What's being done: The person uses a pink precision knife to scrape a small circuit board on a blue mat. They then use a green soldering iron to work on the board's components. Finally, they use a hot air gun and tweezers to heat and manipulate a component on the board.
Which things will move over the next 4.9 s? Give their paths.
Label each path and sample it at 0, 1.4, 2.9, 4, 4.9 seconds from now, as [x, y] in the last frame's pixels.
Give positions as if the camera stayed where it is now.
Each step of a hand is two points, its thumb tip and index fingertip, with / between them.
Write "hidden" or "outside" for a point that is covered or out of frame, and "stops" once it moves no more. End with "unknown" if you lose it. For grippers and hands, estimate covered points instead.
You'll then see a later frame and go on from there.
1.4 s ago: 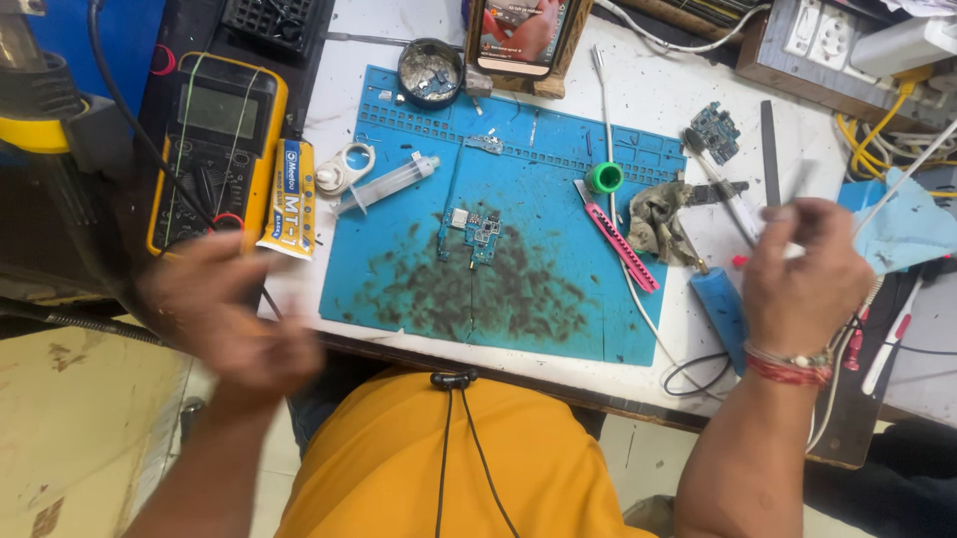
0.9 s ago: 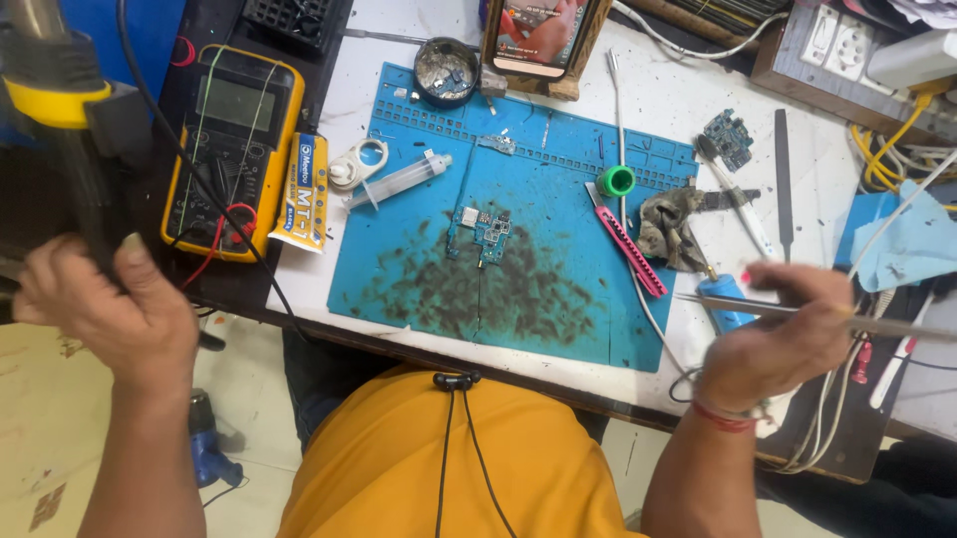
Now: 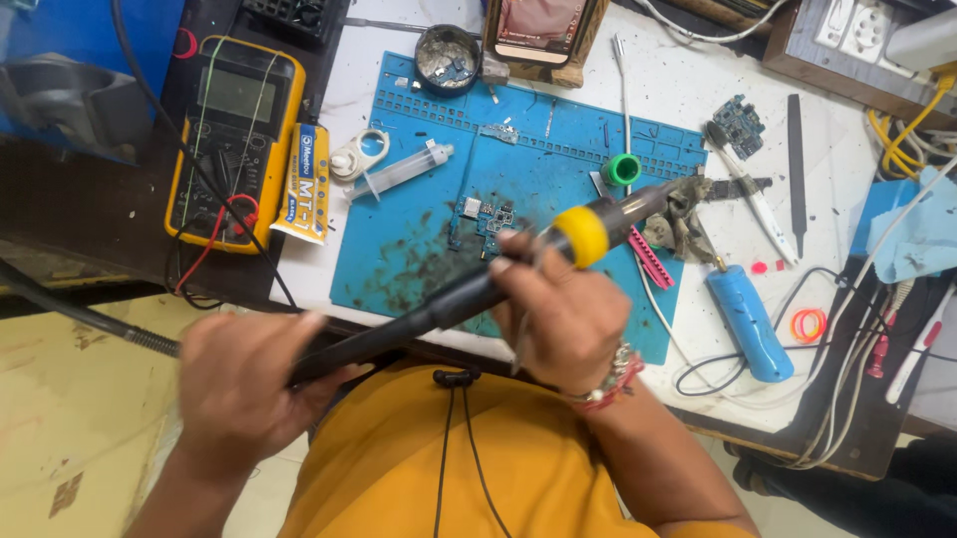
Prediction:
black hot air gun with yellow collar: [523, 265] [152, 265] [354, 300] [397, 108] [404, 114]
long metal tweezers: [528, 303] [609, 300] [561, 279] [557, 239] [589, 260]
left hand: [358, 369]/[309, 326] [116, 327]/[105, 275] [337, 294]/[323, 322] [449, 53]/[426, 102] [436, 81]/[420, 123]
right hand: [494, 278]/[500, 263] [592, 301]/[590, 266] [590, 292]/[541, 249] [526, 239]/[536, 202] [551, 252]/[558, 233]

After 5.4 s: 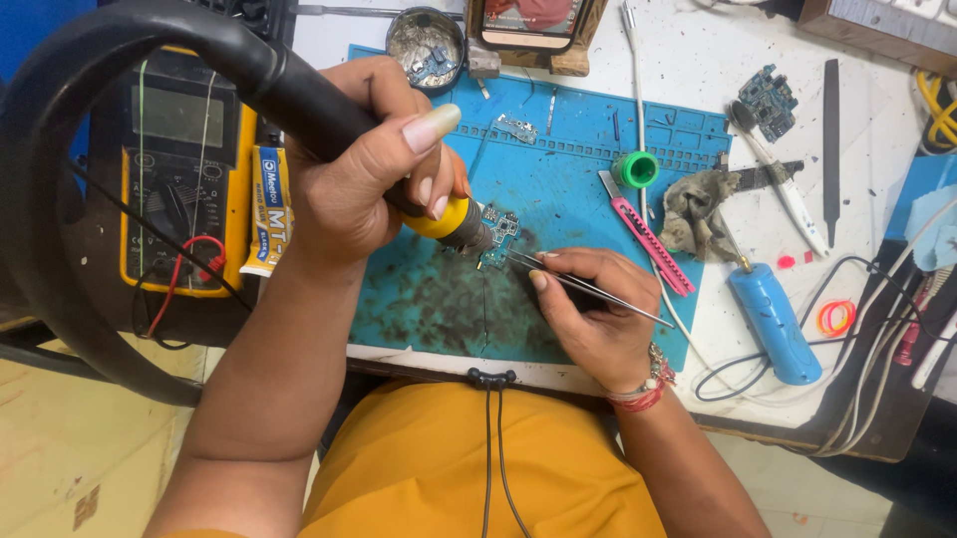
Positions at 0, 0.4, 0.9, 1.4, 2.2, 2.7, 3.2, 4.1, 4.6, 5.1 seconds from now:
left hand: [426, 121]/[406, 163] [423, 117]/[407, 156] [423, 113]/[407, 155] [421, 110]/[409, 153] [433, 81]/[418, 135] [411, 105]/[392, 152] [423, 111]/[403, 155] [418, 101]/[403, 150] [423, 106]/[404, 154] [421, 110]/[405, 154]

